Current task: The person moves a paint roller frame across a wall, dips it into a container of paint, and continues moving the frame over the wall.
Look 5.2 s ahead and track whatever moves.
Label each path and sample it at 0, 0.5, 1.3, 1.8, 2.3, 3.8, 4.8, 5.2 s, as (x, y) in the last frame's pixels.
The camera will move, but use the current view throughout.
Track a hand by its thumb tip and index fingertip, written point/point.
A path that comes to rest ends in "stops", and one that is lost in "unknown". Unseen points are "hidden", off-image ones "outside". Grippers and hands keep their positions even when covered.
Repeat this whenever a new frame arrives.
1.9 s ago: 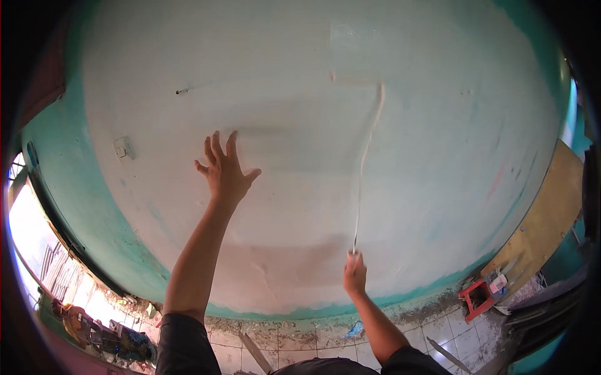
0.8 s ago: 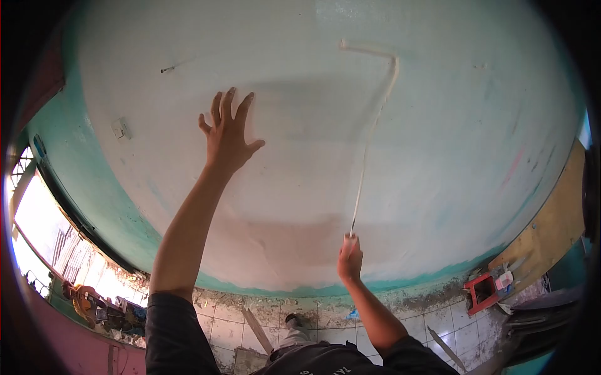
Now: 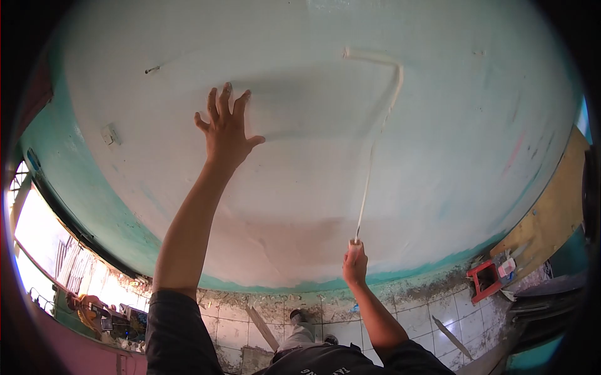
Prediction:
long-handled paint roller: (372, 153) (376, 179) (376, 198) (379, 201) (384, 144) (375, 193) (363, 218) (368, 161)
right hand: (349, 246)/(350, 244) (358, 259)/(356, 258) (358, 274)/(356, 273) (357, 282)/(361, 276) (362, 242)/(360, 240) (352, 272)/(361, 262) (348, 288)/(354, 280) (349, 249)/(351, 241)

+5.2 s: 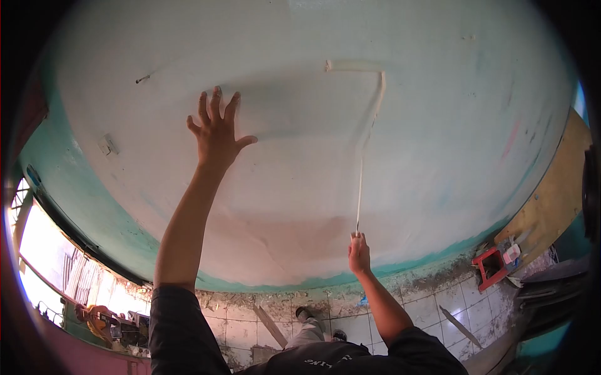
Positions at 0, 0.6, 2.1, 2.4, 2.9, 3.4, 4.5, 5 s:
long-handled paint roller: (363, 154) (361, 183) (361, 135) (360, 198) (350, 73) (355, 153) (345, 50) (345, 150)
left hand: (251, 139)/(234, 95) (252, 137)/(235, 94) (252, 138)/(235, 95) (251, 140)/(234, 95) (239, 144)/(228, 101) (199, 163)/(181, 130) (192, 156)/(171, 123) (186, 153)/(165, 119)
right hand: (350, 242)/(351, 235) (353, 257)/(355, 252) (351, 235)/(351, 231) (356, 277)/(360, 272) (351, 190)/(351, 185) (345, 252)/(346, 245) (345, 162)/(347, 168) (331, 253)/(336, 246)

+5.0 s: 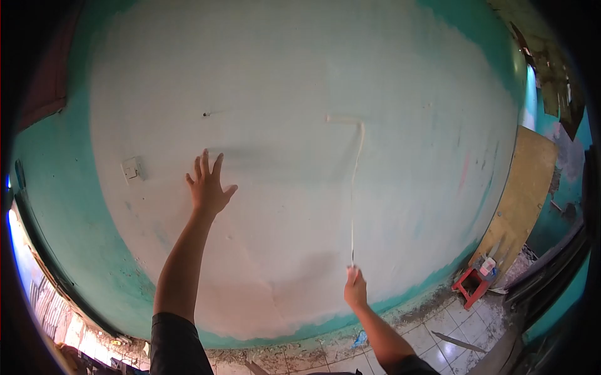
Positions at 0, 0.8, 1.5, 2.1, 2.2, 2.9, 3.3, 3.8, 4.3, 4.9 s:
long-handled paint roller: (352, 192) (359, 151) (372, 56) (366, 162) (370, 139) (356, 217) (363, 150) (331, 202) (329, 140) (333, 172)
right hand: (351, 268)/(350, 266) (356, 227)/(356, 225) (380, 106)/(375, 134) (368, 241)/(366, 242) (376, 217)/(371, 221) (354, 289)/(350, 288) (361, 224)/(354, 233) (332, 288)/(332, 283) (332, 226)/(332, 225) (326, 250)/(324, 253)

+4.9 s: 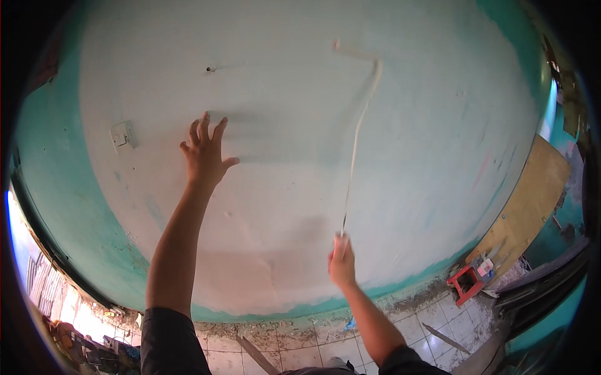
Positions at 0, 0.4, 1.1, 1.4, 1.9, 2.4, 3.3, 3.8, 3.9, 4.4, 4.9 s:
long-handled paint roller: (355, 150) (352, 188) (362, 183) (381, 128) (360, 191) (374, 131) (365, 134) (396, 26) (394, 49) (375, 122) (360, 130)
right hand: (339, 239)/(335, 241) (337, 270)/(335, 268) (347, 265)/(345, 261) (366, 216)/(362, 218) (347, 274)/(343, 272) (361, 220)/(356, 219) (347, 227)/(348, 224) (394, 90)/(382, 112) (387, 120)/(377, 133) (366, 212)/(366, 208) (347, 222)/(349, 217)

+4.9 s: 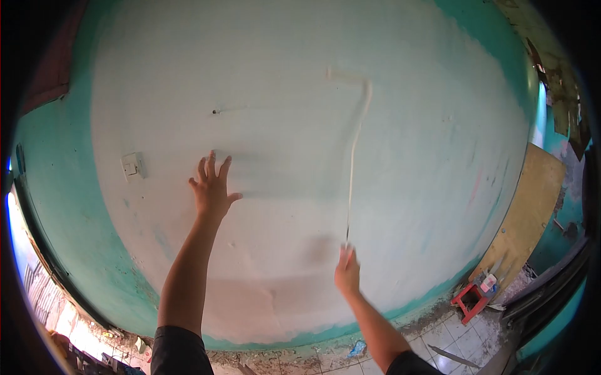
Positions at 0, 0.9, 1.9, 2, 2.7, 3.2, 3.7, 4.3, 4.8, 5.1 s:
long-handled paint roller: (352, 164) (347, 194) (358, 152) (362, 117) (347, 200) (349, 201) (357, 147) (351, 177) (341, 250) (351, 184)
right hand: (343, 250)/(345, 246) (334, 275)/(334, 273) (351, 239)/(348, 241) (360, 195)/(356, 210) (338, 280)/(337, 278) (342, 280)/(340, 278) (350, 230)/(347, 229) (347, 259)/(347, 258) (332, 322)/(335, 311) (344, 266)/(341, 267)

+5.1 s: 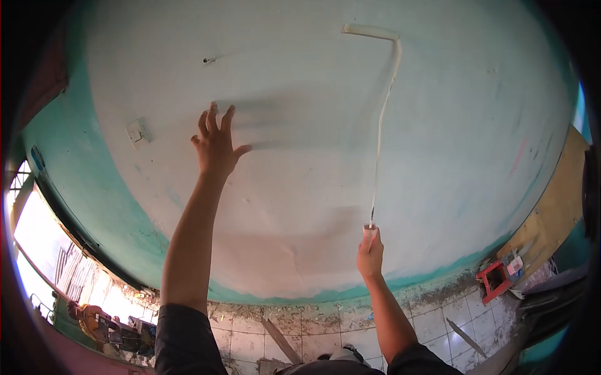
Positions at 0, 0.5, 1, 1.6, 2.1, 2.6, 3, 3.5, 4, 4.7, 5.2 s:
long-handled paint roller: (379, 133) (369, 176) (384, 132) (377, 186) (378, 121) (378, 144) (370, 153) (368, 143) (375, 110) (377, 97) (385, 100)
left hand: (245, 147)/(230, 109) (246, 148)/(225, 114) (237, 149)/(209, 115) unknown
right hand: (366, 230)/(364, 230) (355, 265)/(360, 259) (365, 237)/(366, 229) (347, 288)/(362, 275) (362, 237)/(376, 224) (365, 255)/(383, 242) (352, 264)/(368, 251) (345, 254)/(361, 242) (354, 226)/(368, 214) (355, 213)/(371, 201) (361, 213)/(377, 201)

